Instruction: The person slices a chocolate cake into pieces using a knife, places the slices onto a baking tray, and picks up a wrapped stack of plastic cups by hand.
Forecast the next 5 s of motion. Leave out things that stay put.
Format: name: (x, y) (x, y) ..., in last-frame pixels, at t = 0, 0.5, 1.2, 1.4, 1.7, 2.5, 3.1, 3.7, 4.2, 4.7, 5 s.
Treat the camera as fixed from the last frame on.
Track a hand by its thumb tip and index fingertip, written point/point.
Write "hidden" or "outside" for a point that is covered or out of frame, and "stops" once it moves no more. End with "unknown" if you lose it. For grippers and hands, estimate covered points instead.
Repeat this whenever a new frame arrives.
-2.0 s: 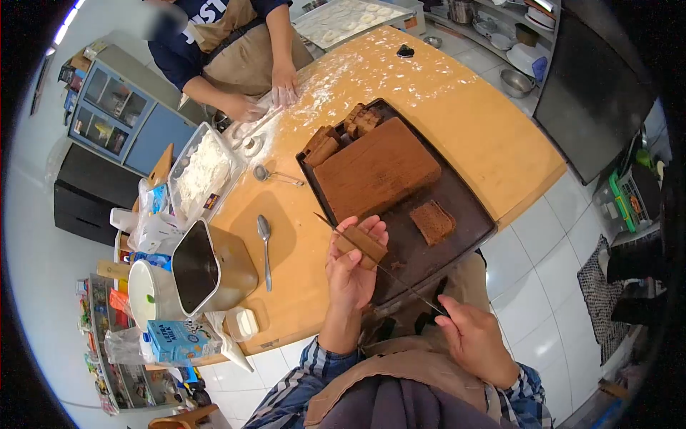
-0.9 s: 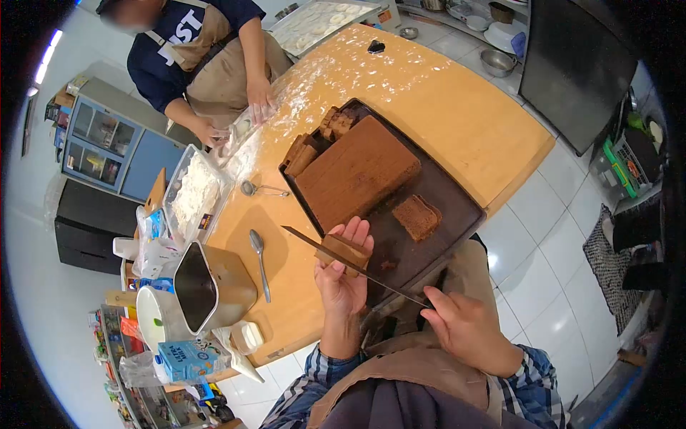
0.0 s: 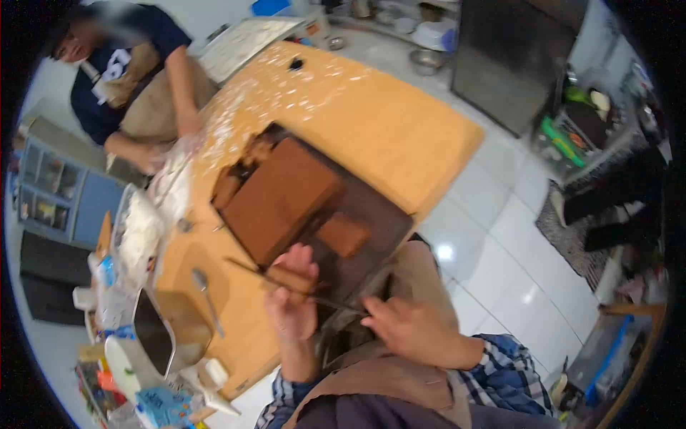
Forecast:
long knife with black handle: (311, 296) (326, 296) (327, 290) (328, 282) (338, 282) (333, 241) (326, 232) (384, 189) (402, 167) (392, 157) (365, 139)
small chocolate cake piece: (290, 281) (298, 283) (307, 281) (314, 269) (317, 266) (316, 256) (321, 269) stops
left hand: (281, 290)/(282, 254) (291, 293)/(293, 255) (299, 285)/(301, 254) (308, 277)/(306, 250) (317, 273)/(307, 247) (317, 276)/(281, 256) (256, 273)/(249, 265) (229, 278)/(224, 273) (250, 279)/(229, 266) (263, 295)/(245, 283) (268, 296)/(249, 283)
right hand: (367, 326)/(372, 307) (375, 323)/(378, 304) (373, 316)/(375, 299) (373, 310)/(375, 299) (374, 305)/(374, 299) (379, 288)/(381, 295) (376, 285)/(379, 294) (412, 259)/(410, 244) (422, 234)/(424, 223) (428, 202)/(431, 188) (409, 177)/(411, 161)

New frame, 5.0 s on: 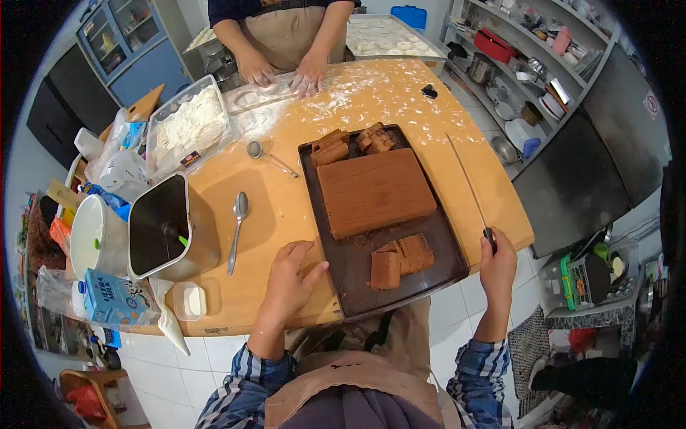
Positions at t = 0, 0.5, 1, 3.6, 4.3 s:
long knife with black handle: (473, 195) (512, 228) (563, 268) hidden hidden
left hand: (323, 266)/(311, 245) (326, 252)/(315, 227) (310, 246)/(300, 227) unknown
right hand: (487, 241)/(492, 231) (503, 279)/(505, 272) (537, 295)/(537, 285) unknown

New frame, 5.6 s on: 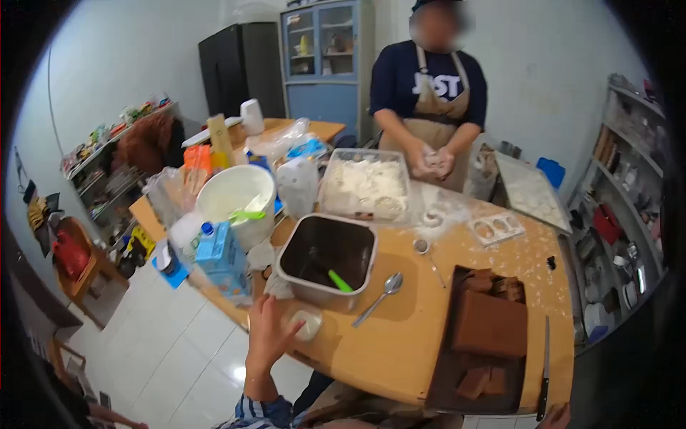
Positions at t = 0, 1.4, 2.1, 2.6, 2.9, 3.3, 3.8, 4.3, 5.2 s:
dark baking tray with chocolate cake: (486, 341) (486, 341) (480, 347) (481, 345) (493, 351) (505, 349) (509, 345) stops
left hand: (297, 325)/(270, 298) (433, 390)/(433, 372) (427, 373)/(433, 356) (441, 377)/(445, 366) (454, 382)/(449, 378) (469, 379)/(468, 365) (346, 339)/(336, 318) (308, 321)/(291, 303) (260, 317)/(240, 301)
right hand: (558, 401)/(566, 401) (533, 395)/(536, 392) (522, 394)/(519, 395) (523, 397)/(523, 397) (532, 400)/(531, 400) (543, 399)/(546, 396) (549, 397)/(554, 391) (549, 390)/(555, 384) (462, 394)/(474, 379)

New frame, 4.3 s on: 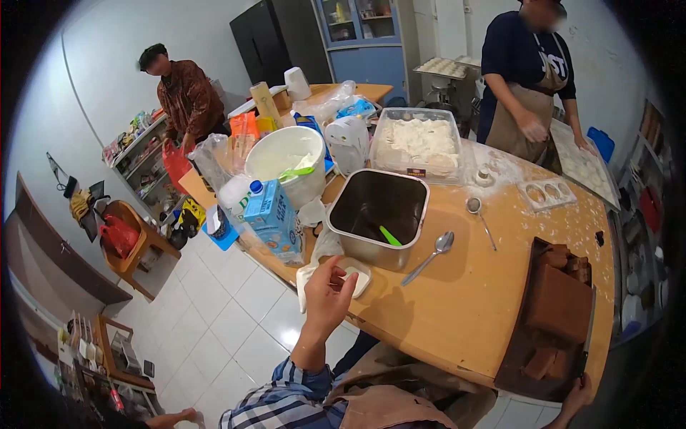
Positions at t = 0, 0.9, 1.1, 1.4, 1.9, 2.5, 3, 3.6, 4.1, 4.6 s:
wrapped stack of plastic cups: (236, 193) (236, 193) (236, 193) (236, 193) (236, 193) (236, 193) (238, 194) (179, 215) (454, 287) (463, 305)
left hand: (355, 276)/(340, 257) (307, 273)/(288, 258) (312, 279)/(294, 263) (320, 281)/(304, 265) (321, 275)/(307, 262) (238, 238)/(218, 230) (247, 210)/(228, 194) (175, 221)/(159, 212) (444, 329)/(441, 276) (441, 351)/(446, 307)
right hand: (580, 380)/(586, 374) (501, 366)/(515, 352) (466, 356)/(476, 340) (462, 345)/(466, 337) (459, 345)/(464, 338) (458, 347)/(463, 339) (458, 348)/(462, 340) (457, 346)/(461, 341) (483, 338)/(498, 320) (453, 342)/(472, 311)

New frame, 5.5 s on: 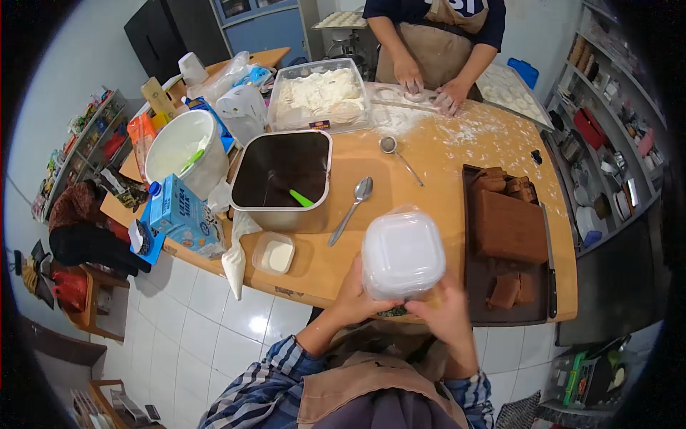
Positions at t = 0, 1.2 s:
wrapped stack of plastic cups: (403, 257) (429, 254)
left hand: (399, 305)/(381, 251) (413, 296)/(401, 247)
right hand: (409, 301)/(427, 261) (434, 261)/(450, 203)

